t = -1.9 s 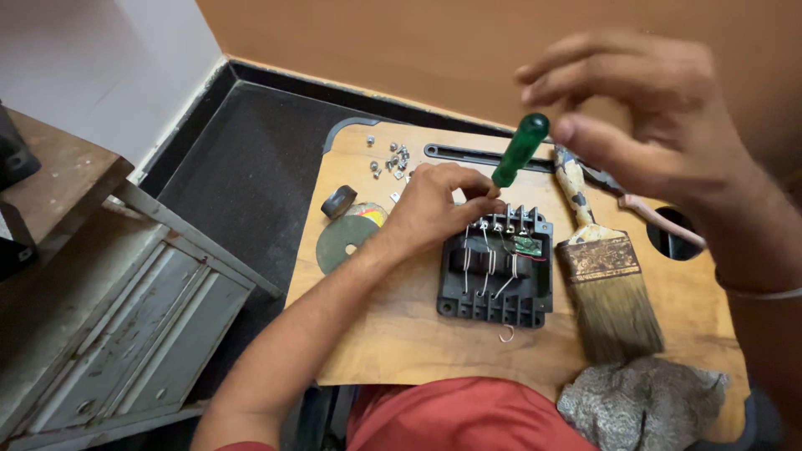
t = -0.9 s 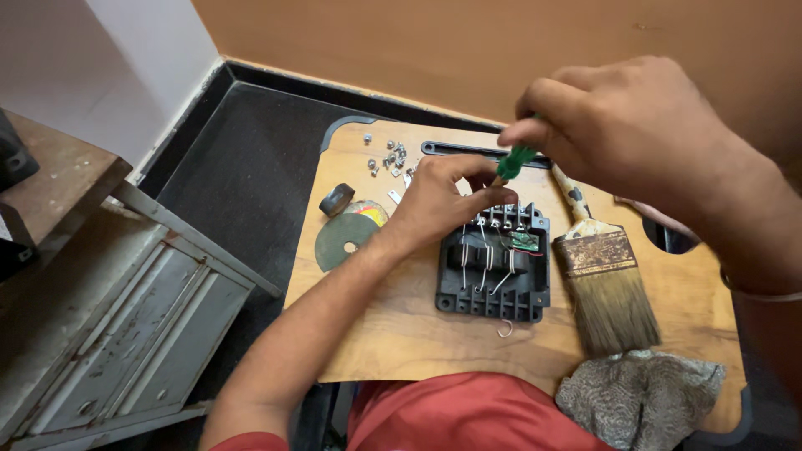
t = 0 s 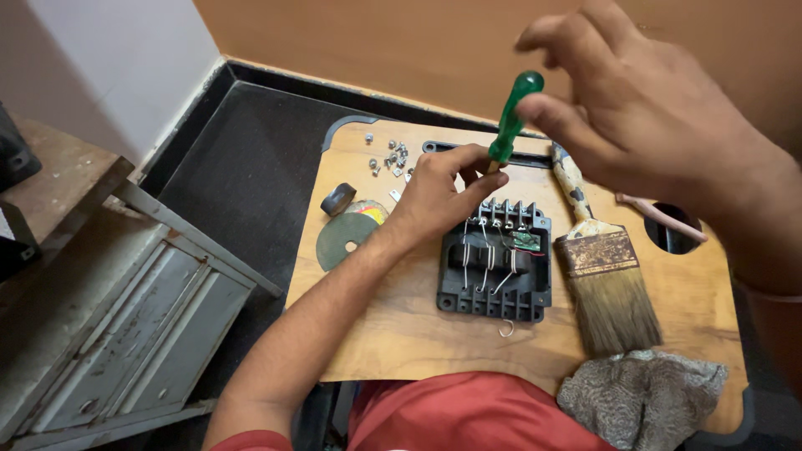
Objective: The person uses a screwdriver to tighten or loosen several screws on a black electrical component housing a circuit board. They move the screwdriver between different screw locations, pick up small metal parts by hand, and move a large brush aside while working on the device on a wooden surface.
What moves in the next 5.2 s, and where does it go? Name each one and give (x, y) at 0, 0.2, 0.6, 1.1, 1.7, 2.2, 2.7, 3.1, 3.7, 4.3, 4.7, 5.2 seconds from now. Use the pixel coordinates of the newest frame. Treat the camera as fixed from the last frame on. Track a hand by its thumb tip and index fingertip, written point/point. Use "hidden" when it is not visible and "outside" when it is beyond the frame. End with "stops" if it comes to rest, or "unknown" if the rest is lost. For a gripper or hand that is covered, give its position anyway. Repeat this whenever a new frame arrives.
green-handled screwdriver: (500, 152) (497, 158) (501, 158) (506, 159) (504, 160) (530, 168) (524, 170) (525, 172) (609, 107) (631, 175) (647, 174) (627, 182)
left hand: (506, 182)/(497, 168) (510, 183)/(503, 167) (510, 186)/(502, 174) (512, 189)/(504, 175) (512, 189)/(505, 175) (512, 201)/(509, 183) (471, 228)/(476, 190) (470, 218)/(470, 207) (447, 172)/(439, 164) (430, 164)/(434, 154) (455, 169)/(454, 160) (528, 248)/(521, 194)
right hand: (525, 114)/(528, 56) (524, 128)/(514, 88) (520, 135)/(522, 91) (520, 154)/(529, 97) (528, 144)/(521, 94) (524, 132)/(532, 102) (511, 153)/(522, 116) (510, 144)/(521, 117) (634, 66)/(648, 50) (661, 123)/(690, 113) (671, 122)/(700, 110) (631, 139)/(656, 127)

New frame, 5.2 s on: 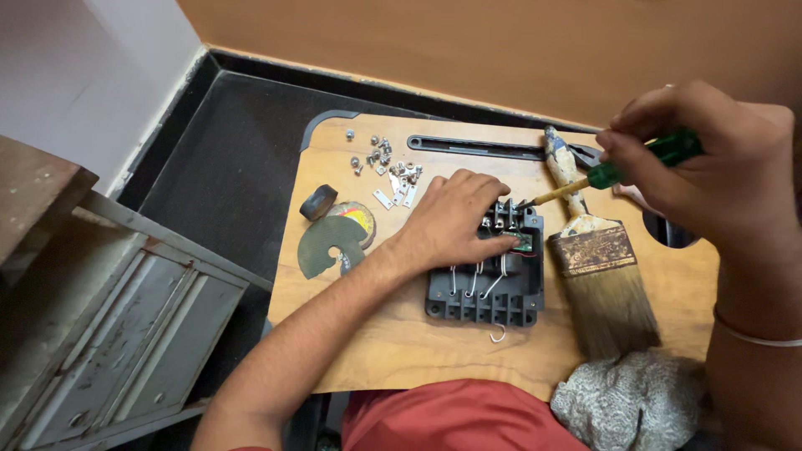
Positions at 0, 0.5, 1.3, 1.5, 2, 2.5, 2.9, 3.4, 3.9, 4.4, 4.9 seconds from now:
green-handled screwdriver: (603, 177) (602, 172) (575, 152) (550, 149) (548, 138) (558, 152) (555, 140) (561, 142) (571, 144) (561, 140) (566, 137)
left hand: (511, 245)/(503, 189) (512, 245)/(504, 195) (512, 242)/(507, 192) (510, 243)/(505, 197) (506, 208)/(503, 177) (554, 173)/(551, 155) (560, 175)/(556, 153) (564, 174)/(557, 158) (571, 177)/(558, 156) (571, 176)/(553, 161) (565, 170)/(559, 153)
right hand: (605, 132)/(628, 119) (603, 124)/(629, 111) (693, 45)/(626, 109) (603, 36)/(601, 110) (571, 77)/(589, 66) (600, 116)/(592, 60) (611, 99)/(590, 78) (597, 113)/(581, 80) (596, 99)/(600, 57) (597, 103)/(614, 77) (598, 105)/(595, 76)

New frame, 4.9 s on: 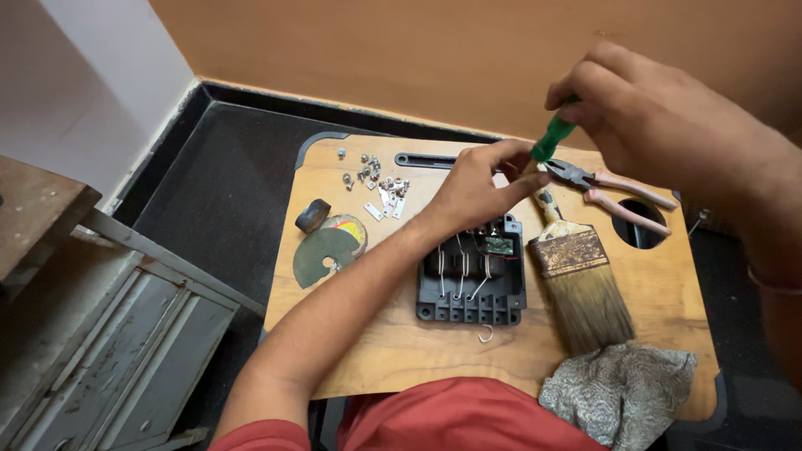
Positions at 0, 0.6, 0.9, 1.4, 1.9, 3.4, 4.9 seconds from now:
green-handled screwdriver: (543, 152) (540, 152) (545, 154) (548, 153) (553, 155) (550, 160) (682, 189)
small metal terminal screw with washer: hidden hidden hidden hidden hidden (499, 216) (479, 146)
left hand: (544, 182)/(537, 167) (545, 182)/(541, 171) (542, 185)/(542, 170) (540, 185)/(541, 172) (540, 181)/(540, 165) (492, 217)/(496, 210) (469, 141)/(476, 141)
right hand: (569, 122)/(566, 96) (562, 131)/(562, 87) (573, 132)/(564, 95) (567, 138)/(576, 93) (566, 131)/(571, 74) (584, 150)/(572, 108) (613, 108)/(595, 93)

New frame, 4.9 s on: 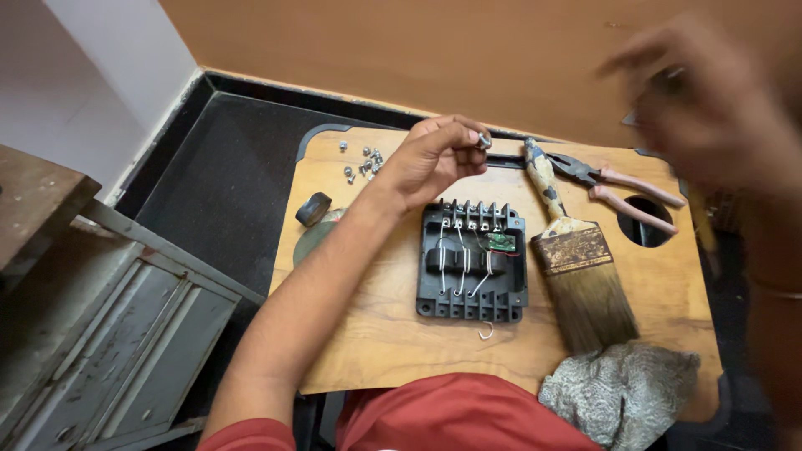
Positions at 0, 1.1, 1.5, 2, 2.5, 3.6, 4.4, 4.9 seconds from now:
green-handled screwdriver: (692, 188) hidden hidden (616, 183) (560, 149) (544, 149) (534, 146) (525, 158)
small metal terminal screw with washer: (484, 142) (490, 148) (466, 130) hidden hidden hidden hidden hidden
left hand: (473, 137)/(480, 137) (483, 145)/(499, 131) (452, 141)/(461, 127) (361, 190)/(368, 187) (474, 231)/(472, 195) (470, 234)/(474, 202) (482, 219)/(484, 186) (527, 181)/(521, 169)
right hand: (621, 103)/(604, 88) (506, 154)/(501, 143) (499, 139)/(504, 125) (540, 124)/(552, 115) (642, 62)/(624, 69) (641, 57)/(596, 92) (551, 89)/(581, 83) (564, 134)/(563, 69)

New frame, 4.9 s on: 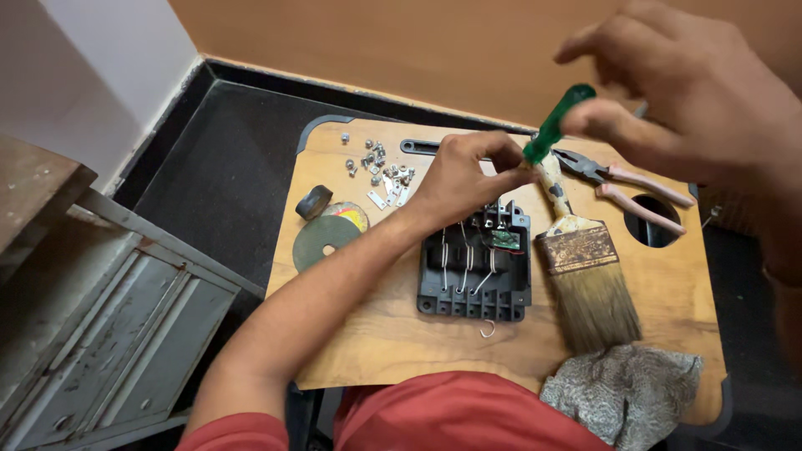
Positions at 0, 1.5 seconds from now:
green-handled screwdriver: (536, 150) (526, 135)
right hand: (579, 126)/(579, 58) (571, 91)/(550, 80)

